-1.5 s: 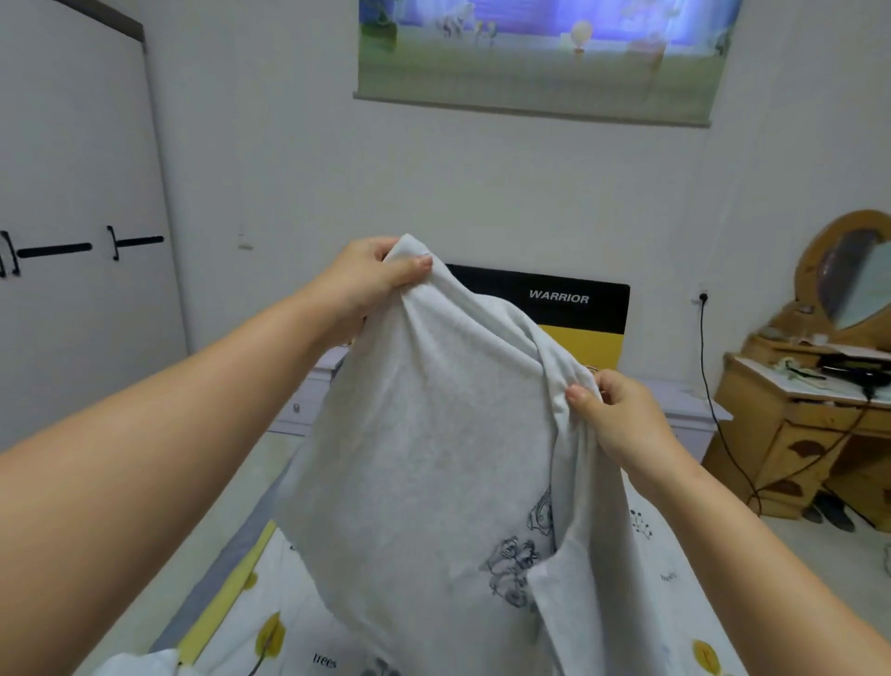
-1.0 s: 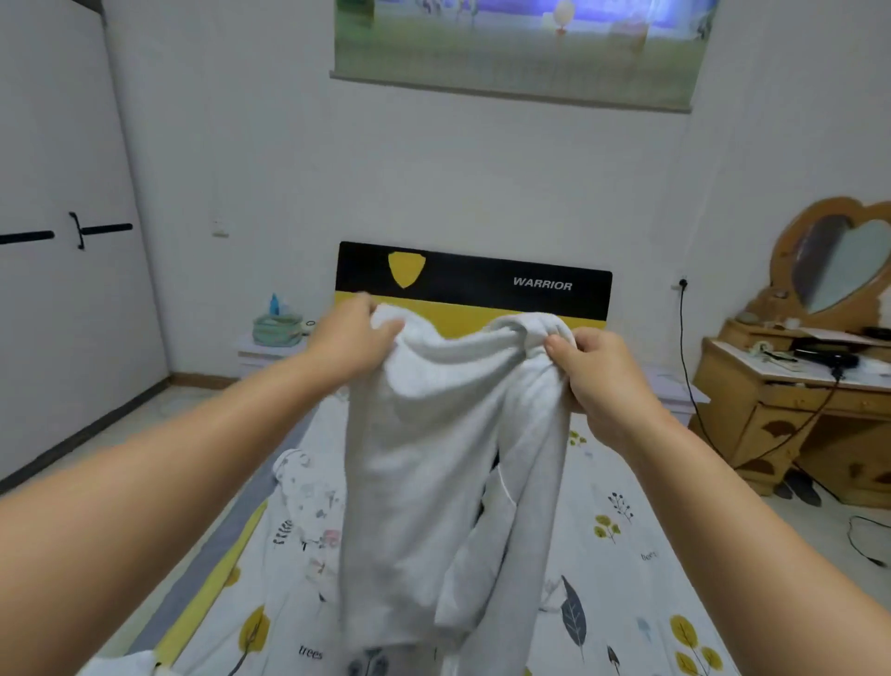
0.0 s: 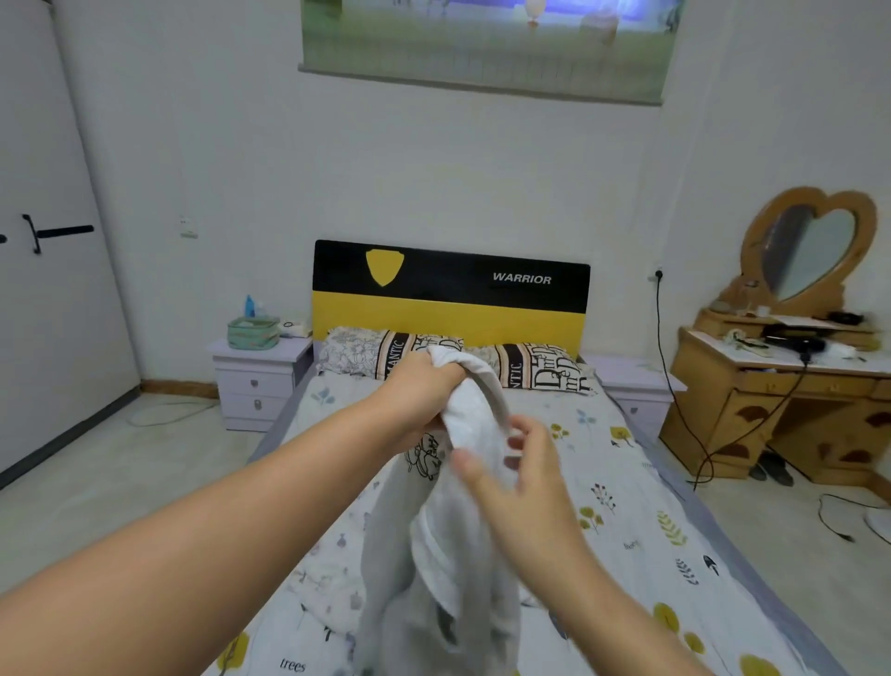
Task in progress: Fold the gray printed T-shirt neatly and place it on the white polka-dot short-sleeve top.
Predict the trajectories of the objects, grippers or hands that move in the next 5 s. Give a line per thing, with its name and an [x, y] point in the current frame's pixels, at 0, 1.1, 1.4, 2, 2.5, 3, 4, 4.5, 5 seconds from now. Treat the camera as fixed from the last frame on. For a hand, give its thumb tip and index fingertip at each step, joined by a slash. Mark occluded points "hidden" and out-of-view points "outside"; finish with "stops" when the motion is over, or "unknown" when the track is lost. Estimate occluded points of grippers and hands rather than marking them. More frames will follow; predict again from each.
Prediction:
gray printed T-shirt: [445, 537] [518, 523] [494, 521] [437, 511] [498, 551] [564, 629] outside [510, 675] outside
left hand: [461, 369]/[466, 371] [529, 446]/[505, 430] [463, 351]/[449, 387] [470, 283]/[461, 296] [396, 327]/[386, 364] [435, 491]/[415, 493] [448, 506]/[411, 515] [436, 574]/[430, 587] [426, 616]/[404, 604]
right hand: [451, 444]/[496, 405] [512, 342]/[503, 347] [510, 385]/[513, 421] [441, 523]/[493, 485] [623, 463]/[615, 469] [665, 495]/[681, 517] [699, 542]/[690, 550] [571, 602]/[572, 609] [549, 625]/[567, 626]

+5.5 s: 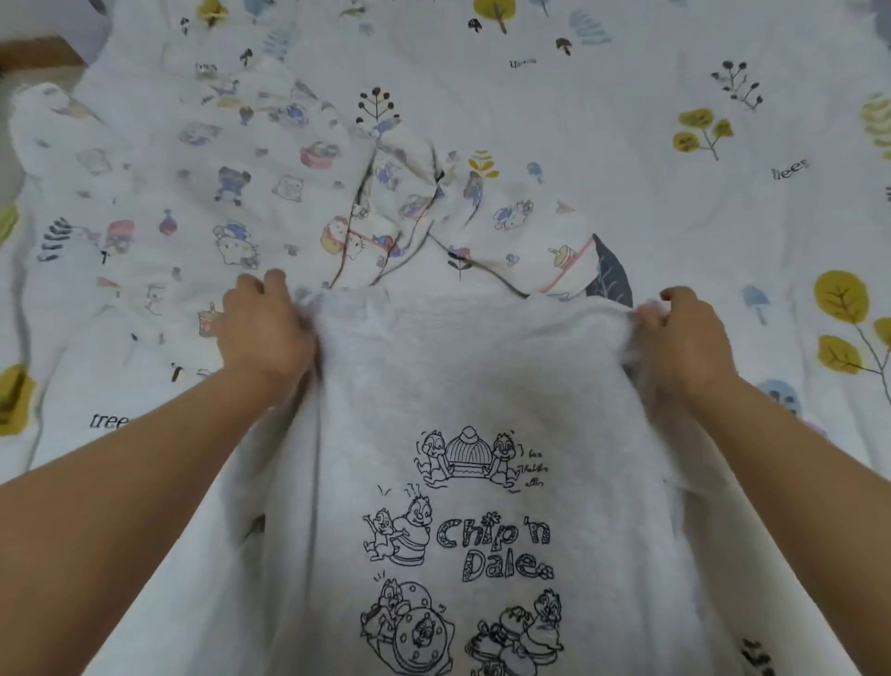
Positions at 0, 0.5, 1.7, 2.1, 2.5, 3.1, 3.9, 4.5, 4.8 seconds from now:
gray printed T-shirt: [473, 523] [482, 522] [565, 521] [539, 534] [522, 534] [506, 533] [536, 521] [524, 532] [450, 552]
left hand: [292, 310]/[273, 288] [496, 423]/[483, 359] [649, 339]/[655, 289] [640, 393]/[640, 336] [595, 401]/[602, 396] [559, 367]/[552, 378] [634, 299]/[632, 270] [584, 381]/[590, 334] [299, 389]/[316, 354]
right hand: [646, 306]/[661, 295] [714, 376]/[724, 384] [827, 348]/outside [734, 384]/[788, 345] [770, 374]/[790, 369] [591, 554]/[618, 519] [735, 415]/[736, 411] [623, 416]/[652, 377] [496, 430]/[493, 398]

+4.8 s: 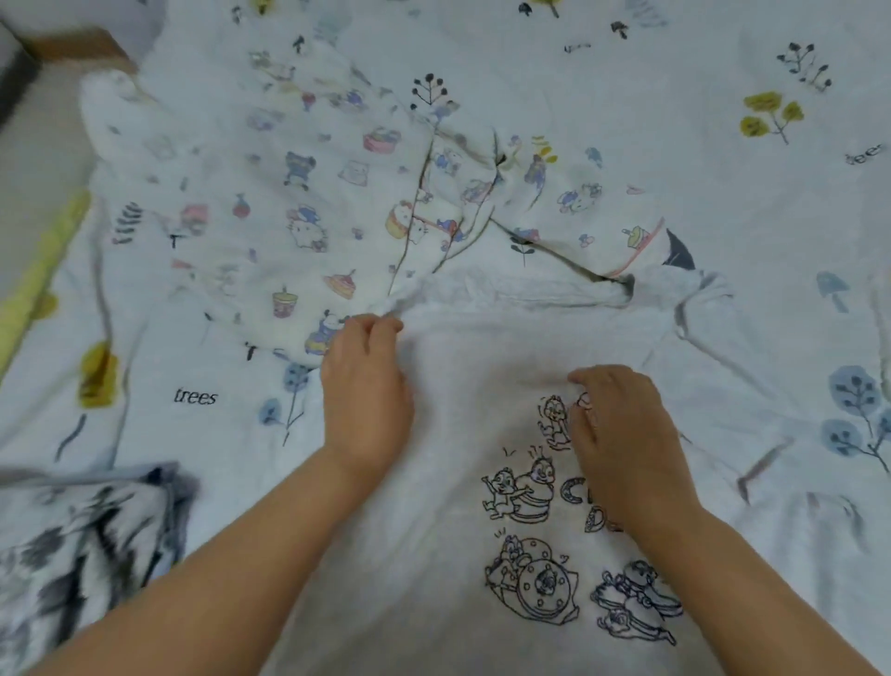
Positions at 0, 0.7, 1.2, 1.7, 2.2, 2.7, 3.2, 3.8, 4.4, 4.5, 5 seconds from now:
gray printed T-shirt: [536, 523] [508, 534] [528, 531] [515, 515] [475, 503] [484, 539] [511, 581] [560, 668] outside outside [557, 478]
left hand: [384, 365]/[395, 332] [402, 342]/[398, 350] [404, 434]/[377, 422] [359, 449]/[342, 466] [314, 437]/[296, 407] [351, 469]/[343, 407] [318, 633]/[290, 557] outside outside outside [319, 451]/[335, 405]
right hand: [575, 408]/[570, 378] [511, 405]/[497, 386] [464, 424]/[487, 367] [464, 361]/[447, 325] [402, 314]/[423, 259] [402, 395]/[424, 344] outside/[651, 651] outside outside outside [758, 471]/[771, 426]

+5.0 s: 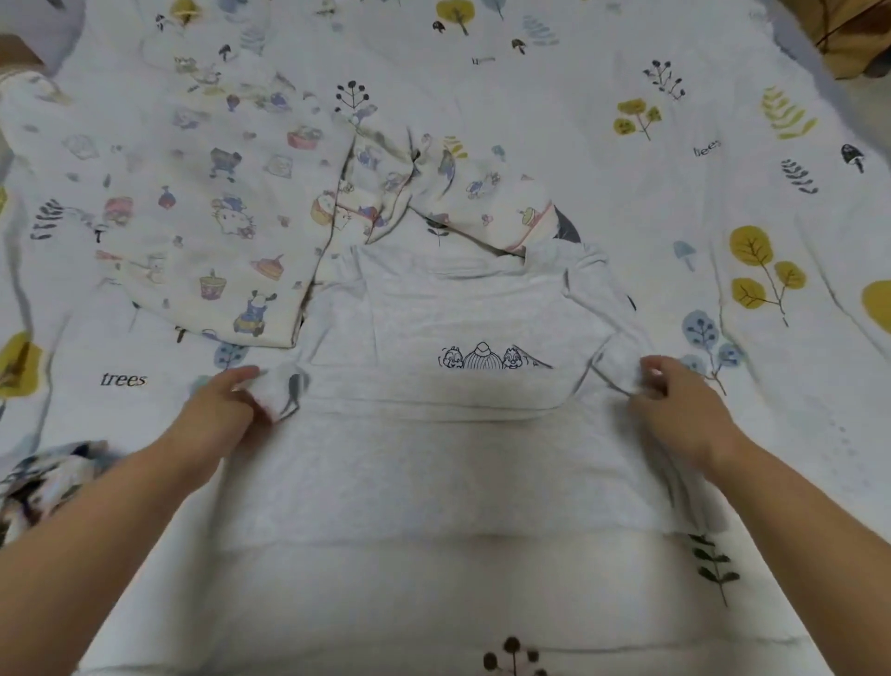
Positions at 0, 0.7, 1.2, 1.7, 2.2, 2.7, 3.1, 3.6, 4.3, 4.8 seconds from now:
gray printed T-shirt: [466, 418] [473, 355] [462, 367] [463, 360] [449, 432] [469, 496] [465, 497] [440, 443] [361, 488] [321, 498]
left hand: [250, 413]/[266, 373] [246, 226]/[250, 248] [376, 339]/[364, 297] [355, 481]/[363, 420] [298, 548]/[322, 526] [451, 533]/[449, 501] [595, 437]/[601, 402] [611, 418]/[607, 375] [309, 410]/[317, 365] [238, 449]/[193, 409]
right hand: [624, 396]/[637, 363] [715, 234]/[700, 249] [557, 337]/[573, 297] [578, 495]/[561, 412] [626, 549]/[578, 506] [649, 528]/[676, 482] [660, 565]/[668, 558] [600, 522]/[603, 478] [240, 626]/[249, 582] [327, 589]/[355, 504]

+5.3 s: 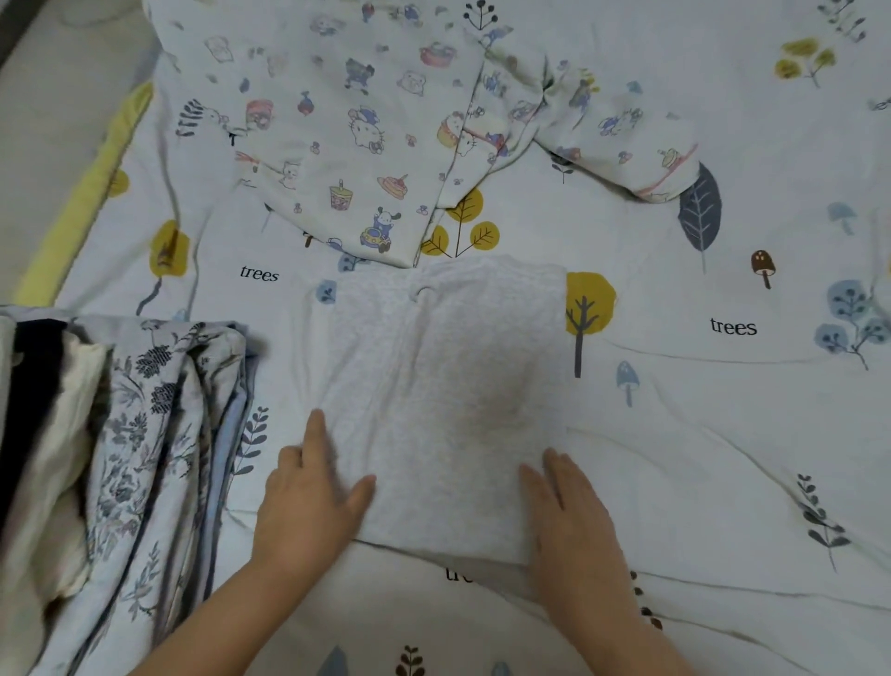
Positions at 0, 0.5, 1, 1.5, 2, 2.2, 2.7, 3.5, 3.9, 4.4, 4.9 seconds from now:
gray printed T-shirt: [439, 411] [438, 400] [474, 334] [452, 347] [474, 352] [475, 360] [404, 316] outside [53, 459] [83, 458] outside
left hand: [372, 472]/[314, 404] [338, 441]/[326, 391] [366, 250]/[346, 230] [364, 292]/[318, 258] [392, 320]/[382, 316] [383, 316]/[376, 303] [106, 304]/[85, 253] outside outside outside outside
right hand: [540, 560]/[531, 476] [554, 502]/[539, 471] [571, 270]/[608, 241] [517, 326]/[543, 279] [528, 315]/[547, 301] [534, 311]/[549, 299] [419, 167]/[431, 125] outside outside outside [4, 190]/[45, 176]

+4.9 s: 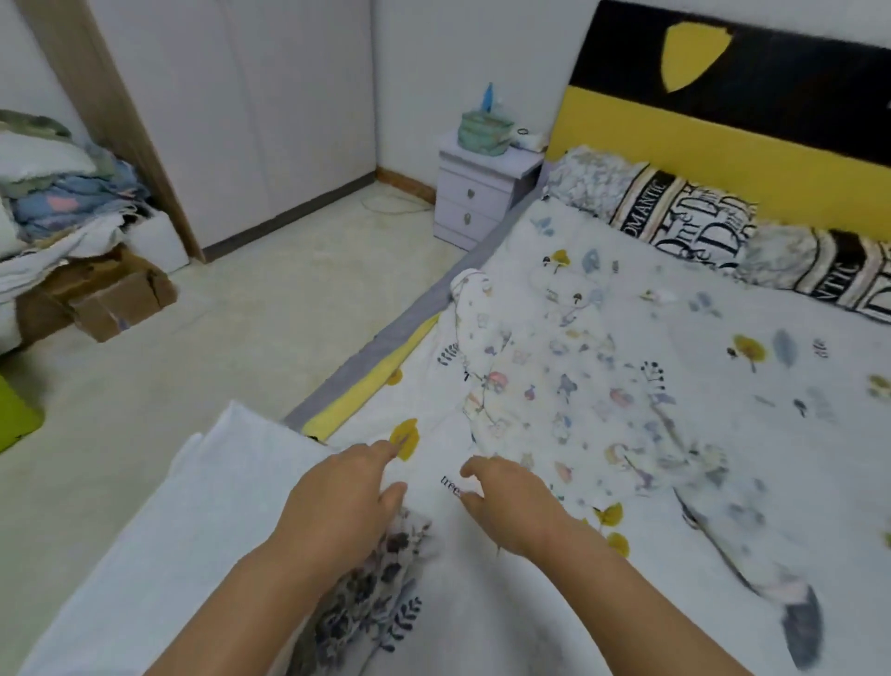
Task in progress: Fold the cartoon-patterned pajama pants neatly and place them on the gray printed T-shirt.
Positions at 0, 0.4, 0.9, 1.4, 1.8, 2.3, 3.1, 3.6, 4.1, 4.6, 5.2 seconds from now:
cartoon-patterned pajama pants: [585, 432] [585, 432] [585, 432] [591, 458] [657, 470] outside outside outside outside outside outside
left hand: [406, 463]/[405, 423] [522, 481]/[516, 461] [527, 493]/[552, 445] [590, 520]/[586, 526] [623, 530]/[599, 443] outside unknown
right hand: [463, 484]/[460, 463] [602, 523]/[595, 516] [571, 530]/[579, 486] [582, 523]/[584, 491] [860, 436]/[833, 401] unknown

